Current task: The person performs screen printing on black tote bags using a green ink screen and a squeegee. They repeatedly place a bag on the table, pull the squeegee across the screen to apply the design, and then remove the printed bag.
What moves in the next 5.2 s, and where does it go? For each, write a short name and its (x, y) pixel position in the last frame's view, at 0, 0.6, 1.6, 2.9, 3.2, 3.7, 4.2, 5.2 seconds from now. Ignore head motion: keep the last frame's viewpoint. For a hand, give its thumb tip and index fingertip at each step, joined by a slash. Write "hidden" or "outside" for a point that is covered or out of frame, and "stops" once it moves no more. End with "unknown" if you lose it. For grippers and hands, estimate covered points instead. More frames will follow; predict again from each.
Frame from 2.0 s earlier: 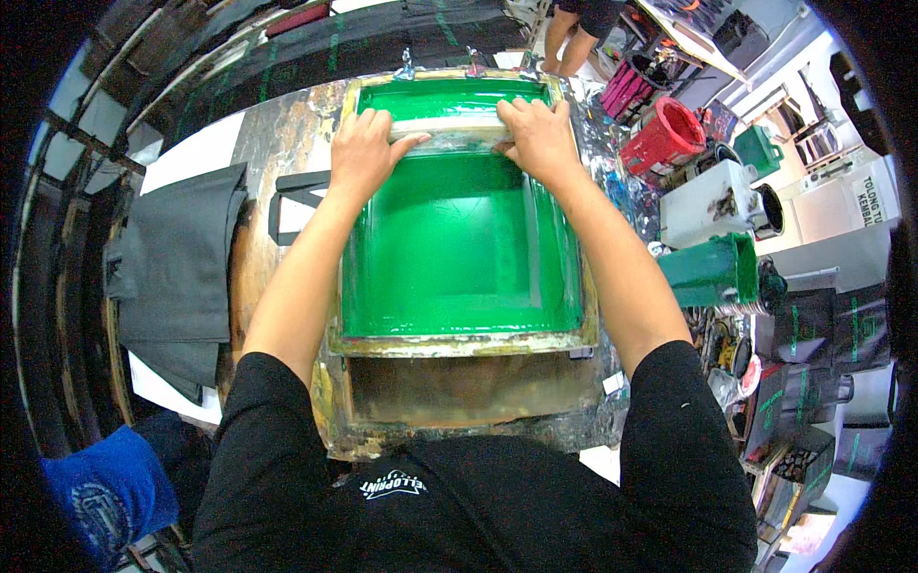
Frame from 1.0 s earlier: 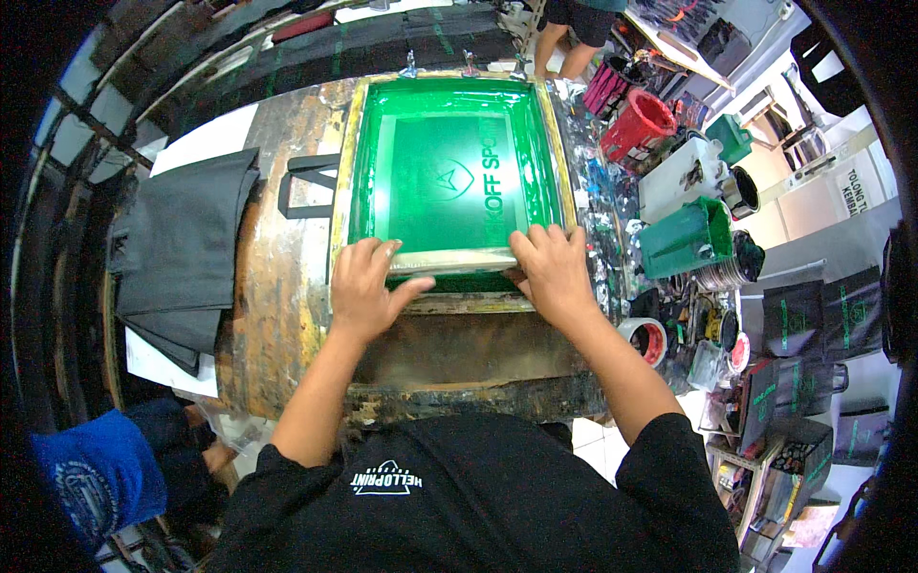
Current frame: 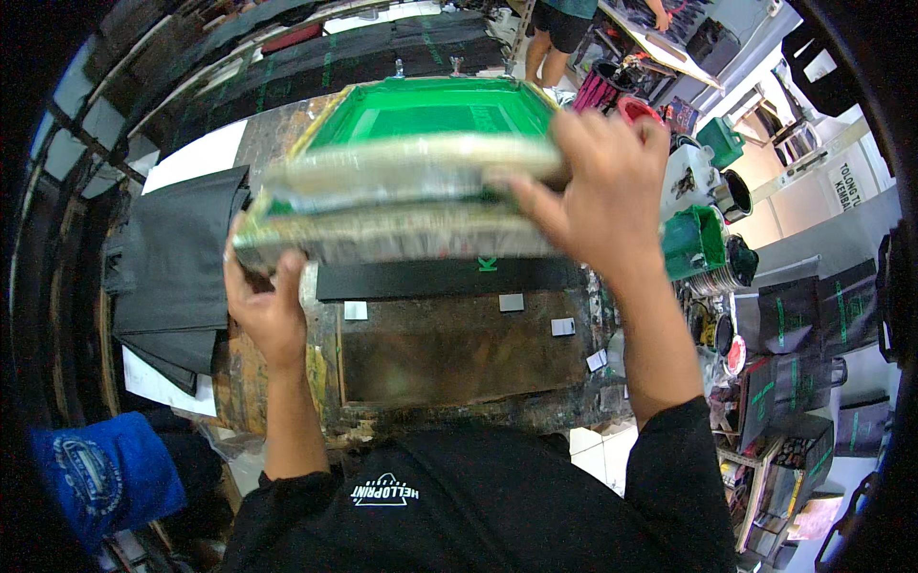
wooden squeegee: (423, 169) (431, 37) (419, 27) (415, 39) (415, 32) (407, 52) (437, 50) (427, 222)
screen printing frame with green ink: (435, 150) (415, 102) (420, 93) (419, 105) (419, 99) (406, 121) (436, 114) (435, 183)
black tote bag: (445, 278) (444, 215) (165, 244) (166, 257) stops
black tote bag: (179, 258) (179, 258) hidden (221, 275) (192, 239) (352, 234) (441, 218) (291, 209)
left hand: (294, 250)/(249, 217) (346, 283)/(313, 251) (135, 347)/(126, 347) (206, 307)/(205, 315) (211, 280)/(206, 283) (425, 345)/(400, 276) (516, 332)/(498, 257) (351, 308)/(317, 279)
right hand: (491, 182)/(561, 151) (492, 0)/(577, 37) (531, 11)/(577, 15) (523, 27)/(574, 29) (524, 21)/(579, 24) (503, 34)/(567, 33) (490, 11)/(565, 40) (514, 233)/(503, 184)

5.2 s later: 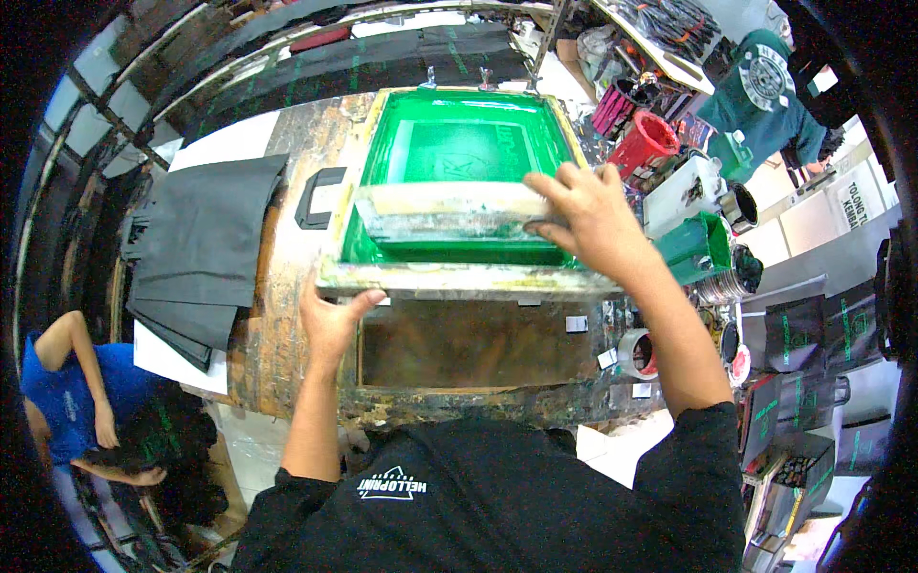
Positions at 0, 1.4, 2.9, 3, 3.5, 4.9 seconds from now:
wooden squeegee: (459, 212) (455, 130) (465, 140) (465, 144) (466, 233) (454, 238)
screen printing frame with green ink: (466, 179) (464, 210) (471, 204) (471, 204) (471, 204) (469, 174)
left hand: (378, 289)/(348, 261) (394, 340)/(340, 289) (441, 145)/(407, 138) (442, 150)/(406, 142) (440, 244)/(402, 233) (372, 289)/(324, 258)
right hand: (538, 228)/(531, 182) (506, 142)/(497, 119) (510, 156)/(512, 129) (512, 161)/(512, 133) (527, 252)/(524, 216) (515, 256)/(524, 204)

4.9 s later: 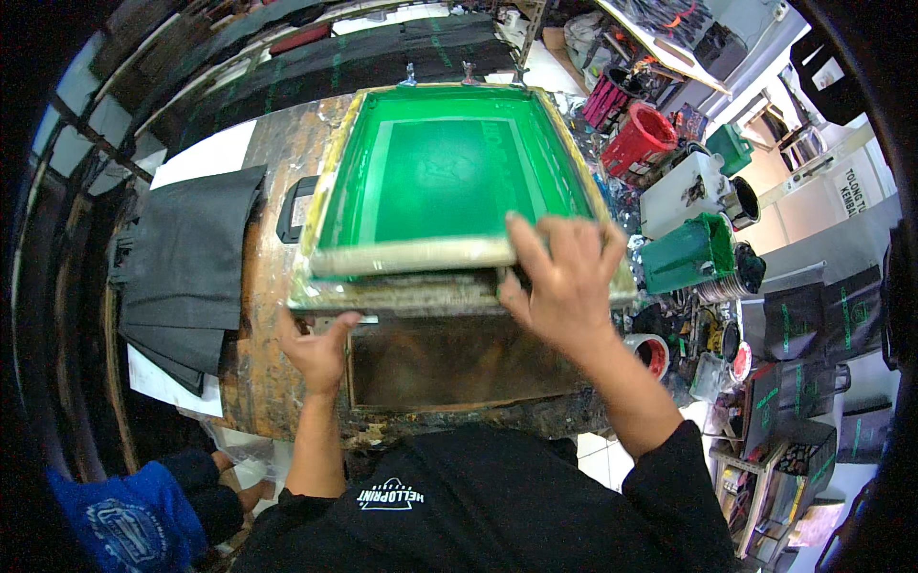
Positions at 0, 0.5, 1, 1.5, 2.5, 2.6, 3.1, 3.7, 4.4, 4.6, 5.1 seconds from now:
wooden squeegee: (438, 258) (430, 54) (406, 11) (424, 22) (425, 22) (428, 21) (423, 31) (425, 25) (417, 36) (414, 40) (440, 50)
screen printing frame with green ink: (452, 183) (440, 127) (413, 87) (420, 86) (423, 86) (425, 88) (424, 93) (428, 88) (420, 104) (413, 115) (452, 113)
black tote bag: (296, 211) (455, 230) (419, 212) (186, 224) (159, 248) stops
black tote bag: (189, 255) (189, 255) (189, 255) (189, 255) (189, 255) (189, 255) (189, 255) (221, 249) (259, 234) (338, 237) (452, 219)
left hand: (356, 311)/(305, 278) (355, 281)/(307, 244) (295, 219)/(292, 195) (123, 311)/(108, 301) (243, 317)/(217, 297) (241, 314)/(216, 297) (247, 321)/(224, 299) (200, 310)/(198, 291) (315, 274)/(321, 249) (450, 313)/(441, 264) (559, 330)/(553, 261)
right hand: (506, 273)/(513, 218) (507, 40)/(553, 27) (510, 9)/outside (528, 16)/outside (530, 19)/(559, 1) (530, 22)/(560, 2) (531, 32)/(559, 9) (532, 26)/(562, 7) (517, 31)/(550, 10) (514, 38)/(547, 7) (509, 19)/(561, 29)

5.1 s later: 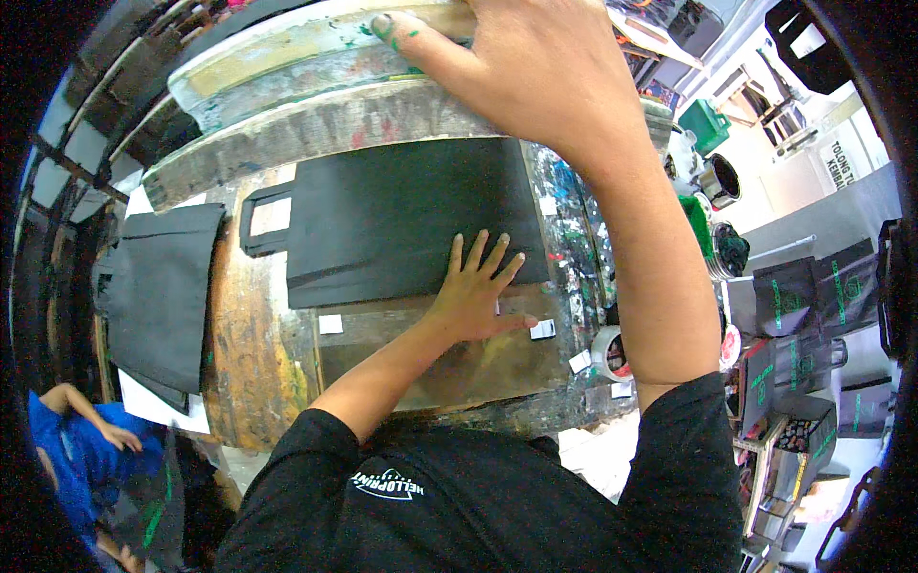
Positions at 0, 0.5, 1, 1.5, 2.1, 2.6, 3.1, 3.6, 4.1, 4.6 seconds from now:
wooden squeegee: (337, 60) (322, 64) (348, 170) (402, 266) (395, 166) (389, 104) (393, 103) (399, 134) (409, 218) (415, 284)
screen printing frame with green ink: (380, 117) (362, 118) (376, 190) (412, 206) stops
black tote bag: (413, 219) (414, 220) (263, 225) stops
left hand: (528, 325)/(518, 255) (540, 337)/(525, 263) (276, 264)/(243, 225) (353, 344)/(296, 303) (354, 354)/(297, 312) (349, 360)/(295, 315) (378, 114)/(349, 93) (383, 138)/(348, 136) (389, 228)/(350, 224) (398, 301)/(358, 293)
right hand: (401, 12)/(473, 11) (383, 13)/(472, 27) (436, 178)/(463, 115) (480, 285)/(467, 240) (460, 179)/(447, 144) (438, 113)/(429, 75) (443, 111)/(432, 85) (449, 140)/(437, 111) (465, 213)/(453, 197) (479, 281)/(466, 268)

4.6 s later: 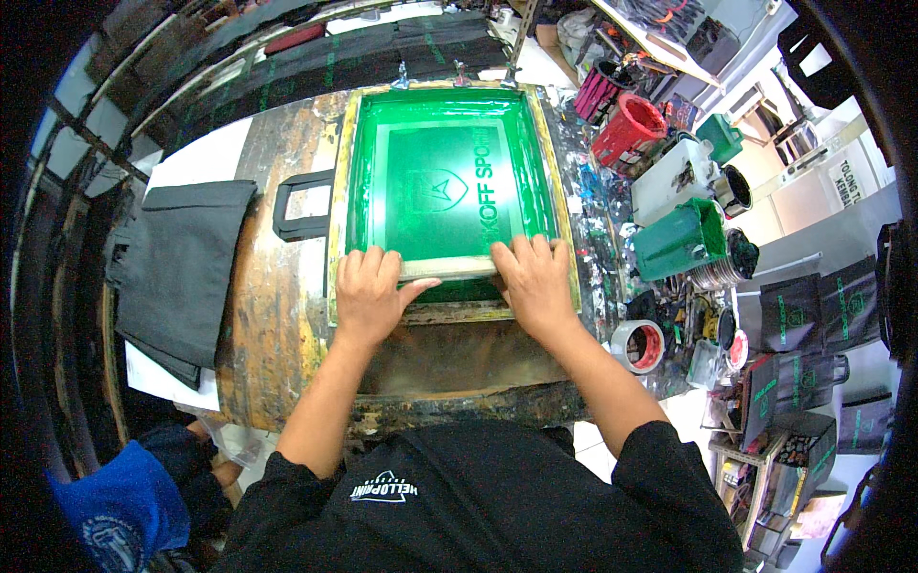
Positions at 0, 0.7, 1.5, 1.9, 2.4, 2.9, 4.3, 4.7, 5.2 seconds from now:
wooden squeegee: (449, 268) (439, 285) (432, 25) (427, 18) (414, 17) (423, 15) (408, 24) (431, 24) (430, 36)
screen printing frame with green ink: (450, 198) (443, 198) (420, 88) (433, 94) (413, 85) (423, 76) (401, 93) (428, 84) (432, 92)
black tote bag: (300, 206) (300, 206) (450, 206) (450, 203) (256, 205) (160, 263) (137, 563) hidden hidden
black tote bag: (182, 268) (182, 268) (182, 268) (182, 268) (182, 268) (182, 268) (335, 237) (388, 219) (450, 212)
left hand: (431, 284)/(392, 273) (367, 333)/(315, 303) (352, 271)/(306, 241) (343, 248)/(310, 209) (167, 254)/(139, 229) (142, 351)/(122, 362) (428, 186)/(420, 187) (461, 272)/(439, 229) (527, 270)/(506, 223)
right hand: (510, 269)/(499, 256) (482, 311)/(505, 272) outside/(559, 28) (489, 4)/outside outside/(555, 6) outside/(564, 8) (488, 10)/(541, 9) outside/(548, 34) outside/(540, 31)

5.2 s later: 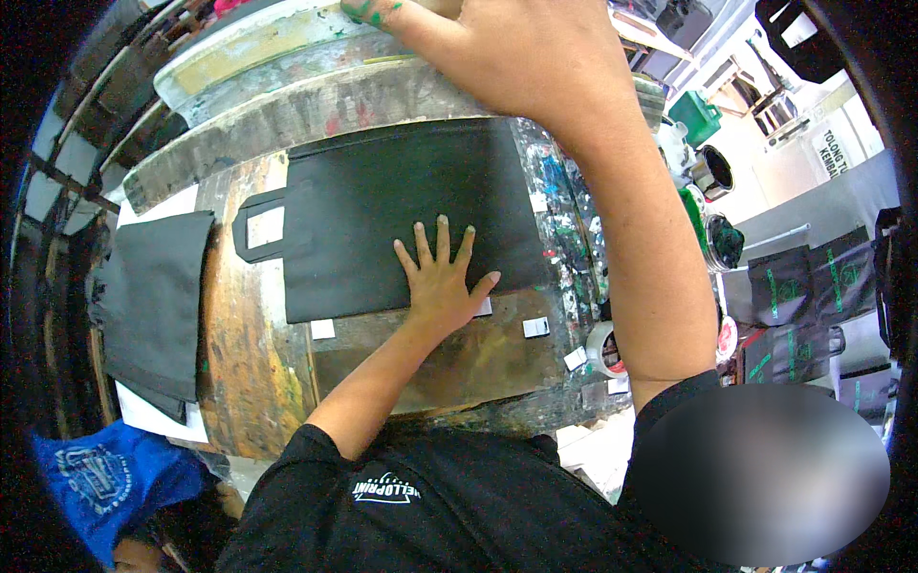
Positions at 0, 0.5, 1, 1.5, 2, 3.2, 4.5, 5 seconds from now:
wooden squeegee: (323, 54) (319, 46) (385, 242) (403, 286) (387, 161) (384, 107) (406, 281) (407, 311)
screen printing frame with green ink: (359, 106) (352, 102) (394, 189) (404, 202) stops
black tote bag: (412, 219) (406, 214) (250, 227) stops
left hand: (494, 275)/(469, 228) (479, 275)/(445, 221) (323, 330)/(289, 301) (352, 352)/(291, 313) (353, 365)/(294, 322) (370, 112)/(337, 108) (393, 302)/(349, 282) (344, 355)/(294, 321)
right hand: outside/(458, 21) (375, 1)/outside (463, 252)/(463, 205) (474, 301)/(467, 264) (448, 173)/(437, 135) (429, 117)/(420, 85) (468, 287)/(457, 262) (444, 339)/(463, 298)

